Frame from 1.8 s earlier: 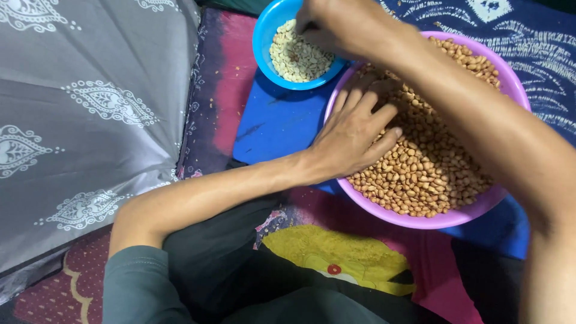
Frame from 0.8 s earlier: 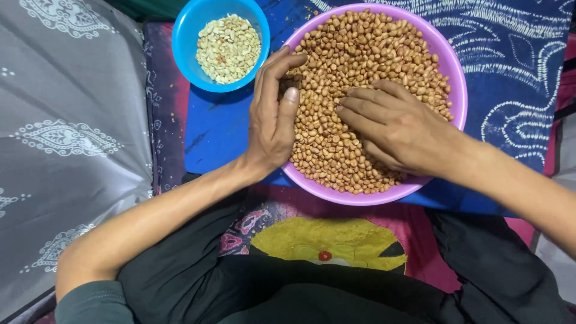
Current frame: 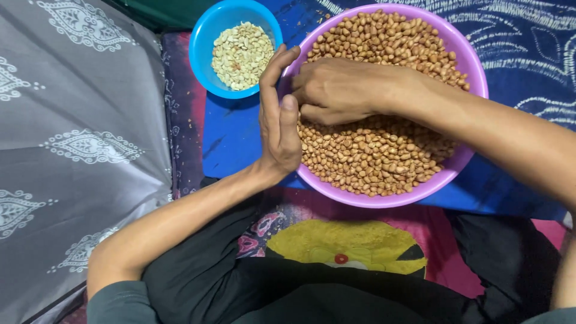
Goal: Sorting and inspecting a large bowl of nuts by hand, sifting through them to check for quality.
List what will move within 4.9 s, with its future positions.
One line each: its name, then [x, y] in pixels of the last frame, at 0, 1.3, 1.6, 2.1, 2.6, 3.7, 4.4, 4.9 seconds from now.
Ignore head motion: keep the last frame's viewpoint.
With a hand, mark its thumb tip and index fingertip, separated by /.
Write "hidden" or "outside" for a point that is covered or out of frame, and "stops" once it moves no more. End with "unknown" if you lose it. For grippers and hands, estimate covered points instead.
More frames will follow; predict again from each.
brown peanuts: [378, 121] [388, 100] [407, 101] [421, 105] [384, 108] [384, 108] [392, 107] [401, 110]
left hand: [289, 99]/[289, 52] [334, 126]/[306, 86] [352, 72]/[356, 65] [384, 96]/[392, 80] [344, 169]/[374, 161] [341, 150]/[348, 154] [360, 157]/[381, 151] [339, 141]/[357, 131]
right hand: [307, 108]/[327, 108] [432, 142]/[409, 119] [441, 144]/[418, 119] [460, 144]/[444, 122] [457, 155]/[439, 138] [397, 153]/[378, 133] [421, 164]/[411, 155] [416, 150]/[383, 135]

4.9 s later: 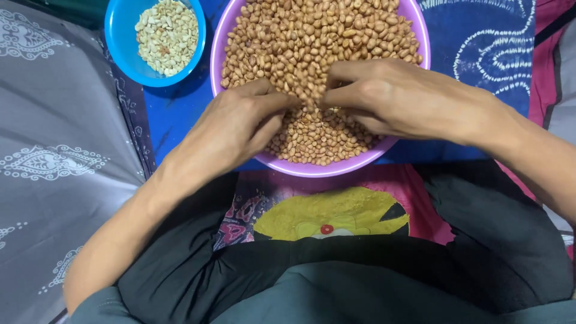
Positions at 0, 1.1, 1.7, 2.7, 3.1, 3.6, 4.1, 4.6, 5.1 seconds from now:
brown peanuts: [320, 72] [315, 69] [311, 69] [276, 72] [276, 72] [341, 46] [335, 54] [323, 55] [320, 55]
left hand: [275, 118]/[294, 104] [298, 117]/[289, 111] [298, 122]/[294, 115] [316, 116]/[309, 117] [312, 100]/[315, 93] [321, 95]/[308, 88] [310, 88]/[312, 68] [295, 84]/[304, 60] [290, 84]/[297, 66]
right hand: [359, 113]/[324, 102] [324, 114]/[330, 108] [332, 120]/[325, 118] [169, 25]/[169, 23] [272, 13]/[260, 2] [372, 103]/[362, 92] [366, 107]/[362, 99] [358, 95]/[318, 68] [338, 98]/[321, 89]

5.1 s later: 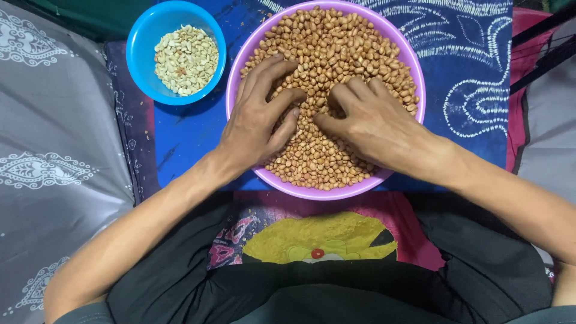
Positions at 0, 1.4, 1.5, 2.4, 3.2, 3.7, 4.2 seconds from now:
brown peanuts: [324, 90] [321, 100] [324, 98] [315, 83] [321, 86] [326, 100] [326, 92]
left hand: [295, 113]/[302, 97] [285, 104]/[296, 91] [292, 101]/[299, 79] [264, 60]/[288, 44] [251, 61]/[285, 48] [257, 85]/[300, 92] [343, 126]/[323, 47]
right hand: [336, 127]/[321, 118] [377, 86]/[363, 58] [356, 90]/[348, 83] [354, 31]/[303, 49] [371, 22]/[325, 71] [338, 73]/[327, 95] [337, 57]/[342, 92]

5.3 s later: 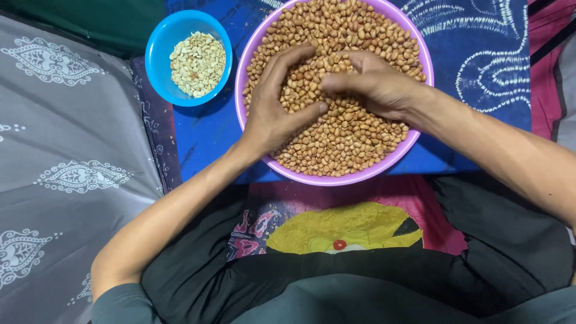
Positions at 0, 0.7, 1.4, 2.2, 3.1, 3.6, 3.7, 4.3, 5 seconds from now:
brown peanuts: [320, 86] [323, 86] [320, 88] [326, 90] [311, 107] [325, 91] [322, 91] [322, 81] [311, 84]
left hand: [326, 106]/[312, 50] [268, 72]/[294, 54] [272, 72]/[298, 54] [288, 78]/[294, 59] [265, 113]/[310, 103] [323, 138]/[287, 67] [330, 135]/[286, 65] [289, 85]/[291, 49] [258, 65]/[295, 42]
right hand: [327, 88]/[320, 71] [349, 37]/[320, 58] [326, 71]/[316, 78] [349, 34]/[310, 83] [329, 104]/[322, 108] [368, 63]/[362, 56] [347, 58]/[348, 81] [347, 42]/[320, 45] [352, 29]/[308, 55]

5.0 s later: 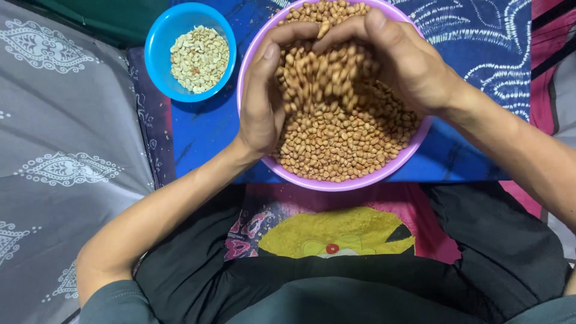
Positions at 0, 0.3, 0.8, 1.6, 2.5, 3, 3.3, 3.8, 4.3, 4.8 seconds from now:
brown peanuts: [326, 76] [336, 104] [337, 87] [338, 73] [348, 95] [337, 84] [340, 82] [338, 69] [342, 90] [327, 88]
left hand: [274, 54]/[313, 31] [309, 69]/[343, 48] [270, 124]/[263, 71] [315, 96]/[301, 47] [298, 79]/[327, 64] [312, 102]/[277, 59] [328, 105]/[298, 51] [312, 90]/[312, 30] [306, 91]/[317, 52] [273, 105]/[284, 69]
right hand: [378, 21]/[324, 47] [354, 89]/[337, 91] [415, 53]/[403, 59] [368, 24]/[345, 51] [377, 48]/[342, 59] [379, 42]/[370, 61] [356, 39]/[330, 60] [379, 12]/[345, 38] [377, 33]/[336, 47] [389, 46]/[380, 40]

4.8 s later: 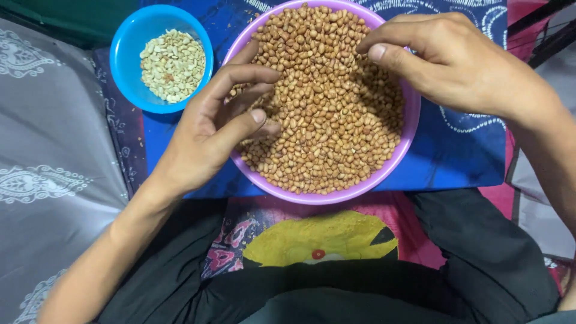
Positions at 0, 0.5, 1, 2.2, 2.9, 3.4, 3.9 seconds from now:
brown peanuts: [320, 101] [318, 104] [316, 88] [316, 103] [325, 97] [340, 87] [321, 106]
left hand: [261, 119]/[272, 80] [315, 156]/[289, 79] [311, 153]/[289, 81] [309, 158]/[298, 86] [303, 139]/[288, 78] [304, 139]/[291, 83] [300, 135]/[291, 86]
right hand: [383, 57]/[373, 48] [317, 61]/[310, 52] [307, 134]/[294, 106] [321, 57]/[323, 68] [332, 35]/[311, 68] [365, 7]/[322, 57] [384, 56]/[359, 68]

